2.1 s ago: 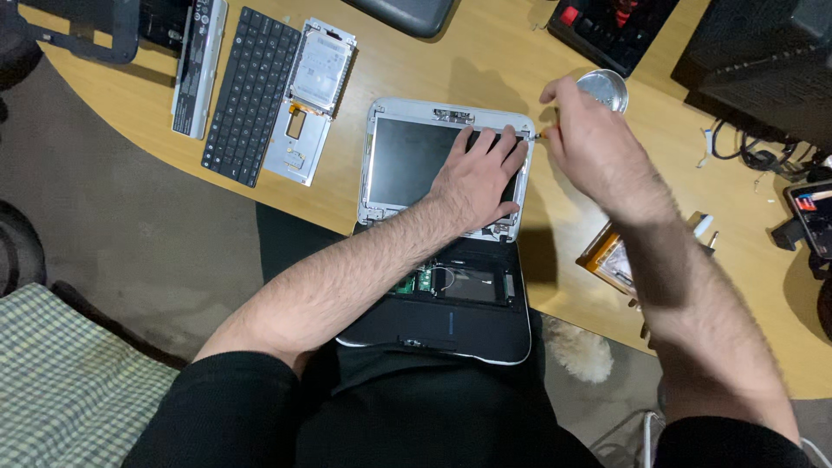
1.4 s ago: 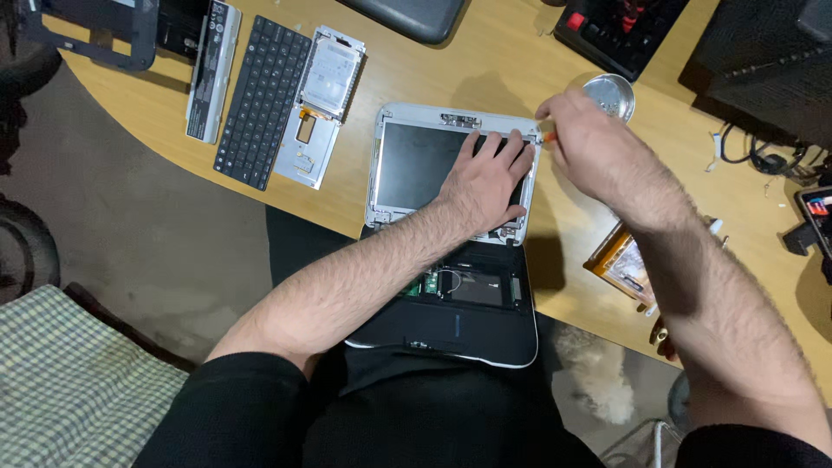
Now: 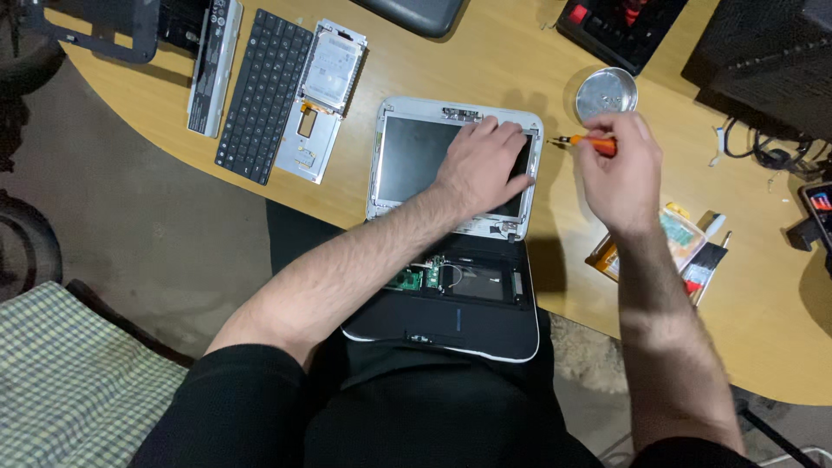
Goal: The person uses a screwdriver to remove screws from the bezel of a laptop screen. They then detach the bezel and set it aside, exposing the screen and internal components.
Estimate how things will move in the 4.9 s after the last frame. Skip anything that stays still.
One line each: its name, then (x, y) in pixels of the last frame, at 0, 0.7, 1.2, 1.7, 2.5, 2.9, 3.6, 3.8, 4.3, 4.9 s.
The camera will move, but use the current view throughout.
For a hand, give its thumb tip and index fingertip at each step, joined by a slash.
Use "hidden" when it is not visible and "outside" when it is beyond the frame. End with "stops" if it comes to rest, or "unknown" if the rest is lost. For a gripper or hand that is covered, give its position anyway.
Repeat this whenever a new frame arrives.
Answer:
orange-handled precision screwdriver: (591, 144) (588, 173) (592, 138) (564, 223) (506, 176) (393, 107) (383, 98) (382, 101) (374, 177) (374, 185)
round metal dish: (606, 97) (606, 97) (608, 96) (566, 188) (561, 190) stops
partly disassembled white and black laptop: (446, 234) (446, 234) (446, 234) (446, 234) (441, 228) (427, 227) (431, 227) (432, 227) (441, 226) (445, 228)
left hand: (526, 179)/(523, 140) (539, 154)/(529, 154) (519, 190)/(512, 190) (547, 212)/(540, 213) (364, 156)/(360, 149) (368, 147)/(367, 125) (371, 148)/(371, 125) (370, 148)/(371, 126) (354, 179)/(359, 161) (379, 204)/(379, 184)
right hand: (583, 143)/(587, 125) (580, 165)/(588, 160) (583, 141)/(587, 123) (547, 223)/(551, 214) (487, 183)/(504, 153) (381, 117)/(389, 98) (379, 103)/(380, 95) (380, 107)/(377, 99) (368, 185)/(364, 174) (369, 194)/(367, 183)

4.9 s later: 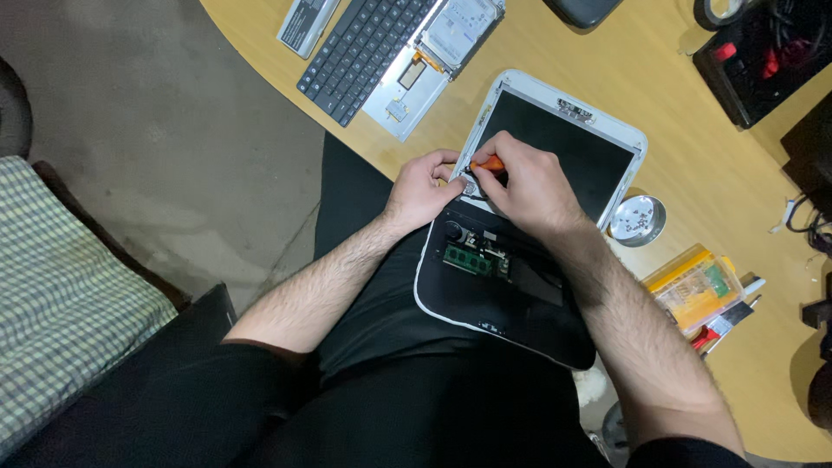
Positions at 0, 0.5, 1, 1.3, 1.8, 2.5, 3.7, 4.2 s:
orange-handled precision screwdriver: (487, 164) (479, 166) (470, 168) (463, 170) (481, 171) (507, 174) (673, 258) (674, 262)
left hand: (463, 181)/(466, 160) (464, 179)/(464, 160) (464, 180)/(465, 162) (464, 180)/(465, 163) (462, 180)/(466, 163) (465, 177)/(467, 159) (450, 163)/(458, 157) (452, 165)/(461, 159)
right hand: (479, 171)/(479, 159) (460, 172)/(463, 166) (461, 172)/(464, 154) (463, 173)/(461, 157) (457, 158)/(464, 146) (500, 167)/(500, 150) (665, 250)/(661, 247) (657, 245)/(667, 252)

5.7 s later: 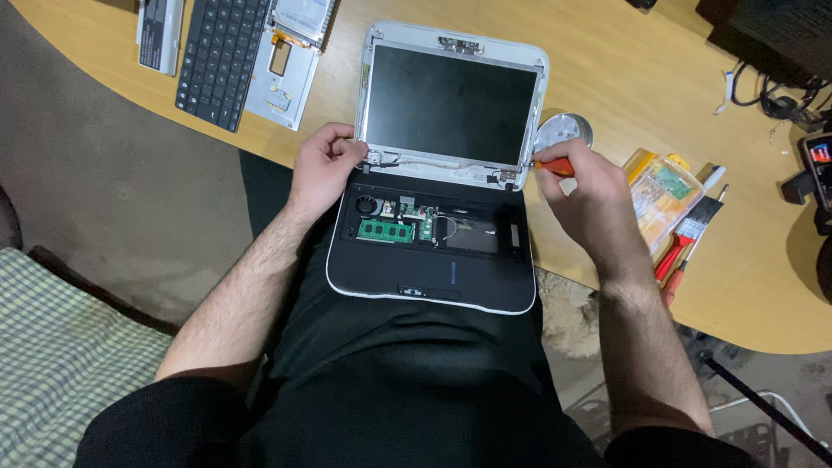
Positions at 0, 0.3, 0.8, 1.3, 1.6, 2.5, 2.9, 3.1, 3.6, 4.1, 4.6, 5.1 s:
orange-handled precision screwdriver: (554, 165) (545, 160) (541, 157) (537, 161) (551, 162) (594, 163) (593, 165) (573, 151) (515, 111) (443, 63) (370, 4) (380, 27)
left hand: (359, 148)/(359, 134) (364, 146)/(361, 137) (364, 147)/(361, 137) (364, 148)/(361, 138) (364, 146)/(361, 138) (368, 144)/(361, 141) (368, 144)/(360, 140) (366, 144)/(360, 139) (364, 142)/(357, 137) (365, 72)/(359, 46) stops
right hand: (545, 169)/(543, 159) (541, 154)/(535, 146) (521, 152)/(539, 140) (532, 164)/(531, 145) (533, 154)/(532, 143) (579, 158)/(581, 165) (589, 172)/(585, 153) (588, 154)/(588, 164) (585, 145)/(582, 161) (425, 64)/(431, 54) (366, 16)/outside (379, 28)/(375, 21)

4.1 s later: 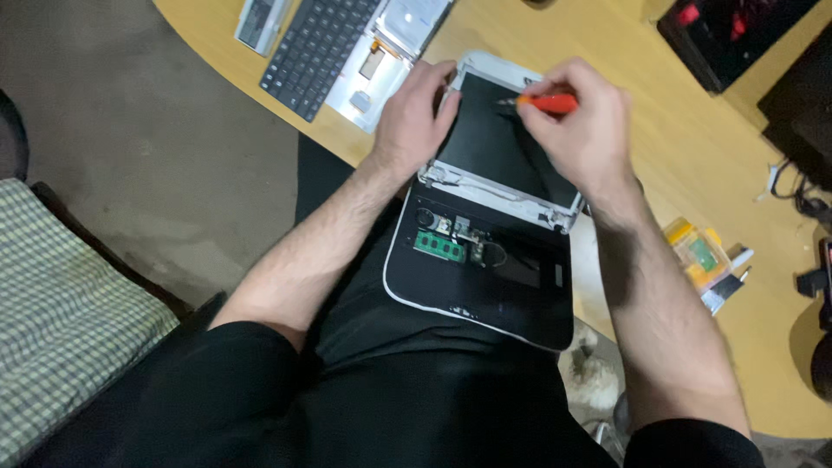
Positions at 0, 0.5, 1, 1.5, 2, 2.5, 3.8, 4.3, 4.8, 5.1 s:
orange-handled precision screwdriver: (543, 104) (486, 35) (485, 56) (473, 57) (461, 57) (450, 58) hidden hidden (500, 77) (529, 114)
left hand: (458, 93)/(457, 68) (453, 87)/(453, 68) (455, 89)/(454, 69) (455, 89)/(454, 71) (430, 125)/(444, 94) (445, 98)/(444, 86) (449, 99)/(445, 85) (445, 104)/(440, 100) (449, 98)/(445, 78) (470, 123)/(468, 97)
right hand: (525, 101)/(534, 94) (477, 45)/(485, 23) (484, 57)/(481, 50) (454, 44)/(490, 31) (455, 54)/(454, 37) (442, 70)/(454, 51) (462, 65)/(466, 55) (438, 74)/(448, 35) (491, 82)/(492, 53) (524, 114)/(531, 92)

